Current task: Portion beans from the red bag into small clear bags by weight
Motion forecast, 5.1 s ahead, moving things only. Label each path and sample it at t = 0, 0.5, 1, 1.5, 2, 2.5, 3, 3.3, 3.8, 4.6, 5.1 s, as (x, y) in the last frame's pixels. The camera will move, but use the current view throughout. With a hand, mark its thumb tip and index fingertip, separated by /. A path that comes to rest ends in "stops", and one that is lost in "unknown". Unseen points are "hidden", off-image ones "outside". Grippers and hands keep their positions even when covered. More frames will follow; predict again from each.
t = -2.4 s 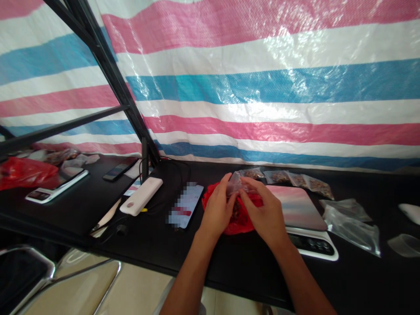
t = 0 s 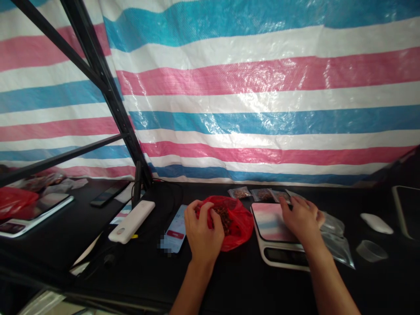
small clear zip bag: (297, 199) (228, 198) (226, 201) (224, 201) (229, 202) (224, 205) (230, 203) (225, 203) (224, 209) stops
left hand: (210, 210)/(214, 204) (235, 208)/(232, 205) (234, 212)/(238, 212) (233, 214)/(236, 215) (224, 214)/(228, 227) (222, 214)/(229, 217) (221, 205)/(227, 209) (215, 205)/(220, 209) (225, 216)/(218, 198) (225, 215)/(221, 197) (218, 215)/(220, 197)
right hand: (281, 197)/(283, 199) (237, 218)/(229, 206) (239, 213)/(233, 206) (237, 213)/(234, 215) (231, 217)/(228, 219) (234, 212)/(234, 218) (240, 206)/(231, 197) (239, 205)/(232, 195) (232, 214)/(224, 201) (237, 210)/(231, 208) (236, 210)/(230, 207)

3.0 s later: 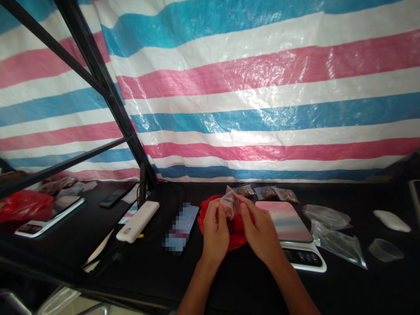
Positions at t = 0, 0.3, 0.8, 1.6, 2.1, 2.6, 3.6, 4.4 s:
small clear zip bag: (229, 202) (225, 202) (224, 208) (226, 208) (225, 207) (316, 199) (327, 202) (327, 202)
small clear zip bag: (287, 195) (287, 195) (287, 195) (287, 195) (287, 195) (287, 195) (282, 193) (239, 201)
left hand: (222, 204)/(228, 208) (217, 204)/(222, 208) (227, 215)/(219, 198) (227, 214)/(223, 196) (221, 215)/(222, 197) (226, 212)/(224, 196) (222, 212)/(228, 201) (242, 211)/(243, 212)
right hand: (242, 205)/(233, 196) (241, 204)/(234, 194) (233, 213)/(225, 201) (238, 210)/(233, 207) (237, 210)/(231, 206) (328, 201)/(327, 197) (275, 196)/(270, 198) (250, 214)/(242, 211)

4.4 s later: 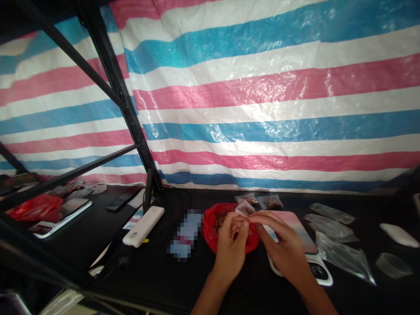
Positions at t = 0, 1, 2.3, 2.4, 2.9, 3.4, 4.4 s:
small clear zip bag: (245, 209) (232, 212) (238, 217) (235, 216) stops
left hand: (247, 220)/(248, 220) (237, 221)/(240, 227) (236, 221)/(239, 229) (230, 215)/(234, 224) (217, 219)/(220, 210) (238, 223)/(228, 203) (239, 227)/(235, 206)
right hand: (255, 222)/(247, 220) (243, 222)/(240, 210) (254, 213)/(252, 208) (255, 212)/(253, 205) (248, 214)/(243, 201) (240, 221)/(233, 205) (241, 225)/(236, 206)

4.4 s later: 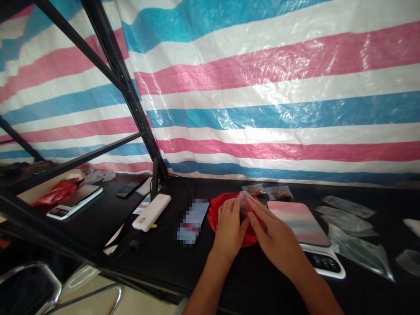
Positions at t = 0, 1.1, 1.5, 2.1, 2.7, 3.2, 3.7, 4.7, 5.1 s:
small clear zip bag: (244, 205) (246, 202) (299, 189) (330, 209) stops
small clear zip bag: (280, 192) (280, 192) (280, 192) (280, 192) (274, 181) (255, 194) (248, 196) (247, 210) (247, 213)
left hand: (246, 216)/(243, 195) (242, 212)/(240, 192) (242, 211)/(242, 195) (234, 209)/(237, 195) (233, 209)/(240, 201) (255, 205)/(243, 209) (248, 202)/(244, 211) (253, 212)/(257, 217) (256, 217)/(261, 224)
right hand: (249, 214)/(244, 195) (260, 209)/(249, 198) (319, 201)/(310, 192) (285, 187)/(283, 195) (292, 182)/(280, 183) (284, 198)/(266, 186) (271, 201)/(263, 189) (257, 214)/(253, 212) (259, 217)/(253, 218)

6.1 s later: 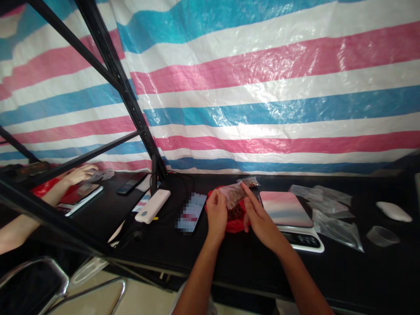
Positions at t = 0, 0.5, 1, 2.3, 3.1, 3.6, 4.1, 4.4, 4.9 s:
small clear zip bag: (232, 194) (241, 197) (239, 197) (234, 187) (226, 186) (232, 190) (236, 189) (243, 196) (279, 189)
left hand: (224, 192)/(225, 201) (241, 206)/(237, 186) (241, 207)/(236, 184) (233, 200)/(225, 182) (228, 197)/(223, 183) (231, 199)/(227, 184) (233, 199)/(232, 186) (237, 204)/(237, 187) (230, 200)/(229, 186)
right hand: (244, 198)/(242, 186) (244, 201)/(245, 184) (242, 204)/(239, 187) (245, 202)/(240, 184) (246, 210)/(242, 211) (257, 200)/(250, 193) (266, 193)/(262, 183) (248, 197)/(249, 184) (291, 189)/(303, 178)

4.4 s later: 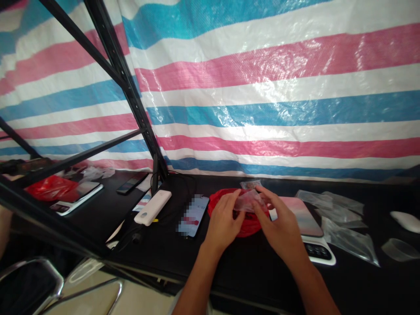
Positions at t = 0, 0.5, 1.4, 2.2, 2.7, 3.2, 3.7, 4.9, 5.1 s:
small clear zip bag: (249, 200) (287, 194) (334, 201) (332, 206) stops
small clear zip bag: (250, 185) (250, 185) (250, 185) (249, 185) (258, 173) (247, 214) (249, 190) (245, 196) (242, 194)
left hand: (242, 209)/(242, 190) (235, 204)/(234, 189) (226, 202)/(235, 197) (219, 201)/(227, 200) (215, 202)/(219, 196) (215, 201)/(217, 196) (221, 200)/(220, 188) (249, 200)/(251, 202) (246, 202)/(247, 208)
right hand: (255, 201)/(256, 187) (301, 195)/(313, 183) (322, 207)/(317, 201) (250, 182)/(249, 188) (257, 176)/(258, 169) (253, 210)/(245, 214) (258, 195)/(252, 191) (252, 201)/(249, 203) (251, 202)/(250, 206)

